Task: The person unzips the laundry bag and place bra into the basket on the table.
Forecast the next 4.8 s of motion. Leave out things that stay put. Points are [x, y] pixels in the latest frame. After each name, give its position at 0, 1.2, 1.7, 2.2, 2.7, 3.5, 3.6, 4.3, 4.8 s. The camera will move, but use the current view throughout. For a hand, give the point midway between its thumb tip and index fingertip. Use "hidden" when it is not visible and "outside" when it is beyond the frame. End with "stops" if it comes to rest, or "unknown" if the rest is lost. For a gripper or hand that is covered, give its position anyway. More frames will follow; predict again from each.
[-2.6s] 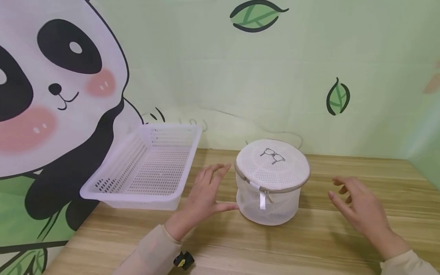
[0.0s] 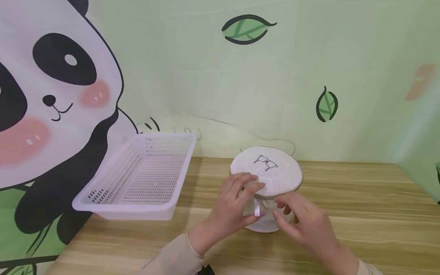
left hand: [258, 194] [255, 189] [257, 190] [254, 193] [253, 194] [249, 192] [249, 192] [248, 191] [245, 188]
right hand: [269, 202] [262, 204] [261, 208] [260, 209] [260, 210] [264, 208] [264, 208] stops

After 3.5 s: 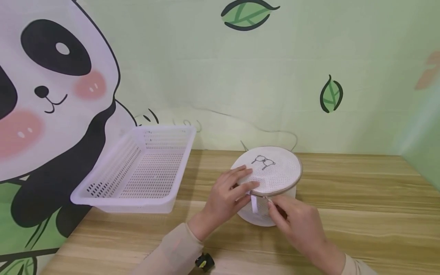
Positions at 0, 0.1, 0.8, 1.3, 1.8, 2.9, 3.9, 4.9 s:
left hand: [250, 186] [250, 185] [249, 184] [245, 181] [240, 178] [235, 174] [232, 172] [232, 170]
right hand: [265, 202] [266, 202] [267, 201] [268, 200] [270, 199] [272, 199] [276, 199] [280, 196]

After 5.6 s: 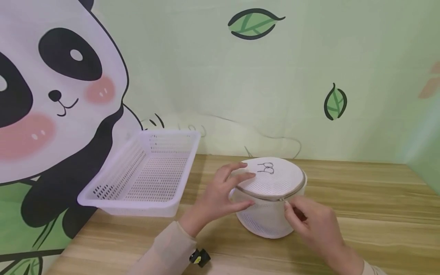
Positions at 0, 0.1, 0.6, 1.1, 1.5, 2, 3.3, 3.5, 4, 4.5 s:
left hand: [249, 185] [251, 187] [261, 195] [262, 197] [260, 197] [258, 198] [253, 196] [253, 195] [250, 193] [248, 191]
right hand: [281, 204] [280, 205] [278, 208] [275, 210] [273, 213] [269, 215] [272, 214] [272, 214] [275, 214] [276, 213]

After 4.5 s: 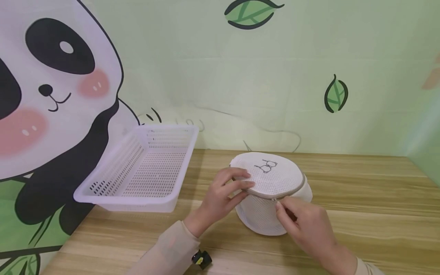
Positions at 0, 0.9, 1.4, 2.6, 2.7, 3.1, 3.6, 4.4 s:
left hand: [247, 186] [243, 181] [242, 180] [240, 179] [240, 179] [240, 179] [239, 178] [238, 176]

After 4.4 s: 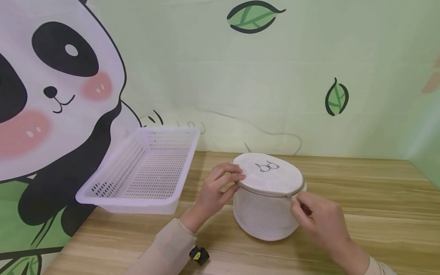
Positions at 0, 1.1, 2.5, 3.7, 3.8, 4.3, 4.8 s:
left hand: [239, 178] [240, 178] [264, 198] [261, 198] stops
right hand: [291, 204] [284, 206] [282, 208] [278, 210] stops

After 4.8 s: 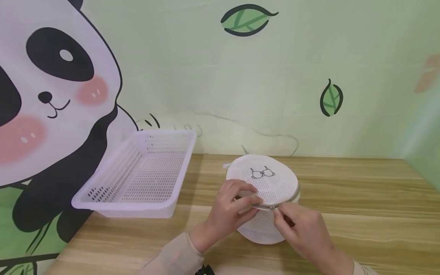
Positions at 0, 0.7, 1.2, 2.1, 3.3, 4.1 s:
left hand: [255, 199] [252, 197] [250, 196] [246, 192] [242, 188] [241, 186]
right hand: [274, 213] [275, 211] [277, 211] [280, 208] [287, 202] [290, 200]

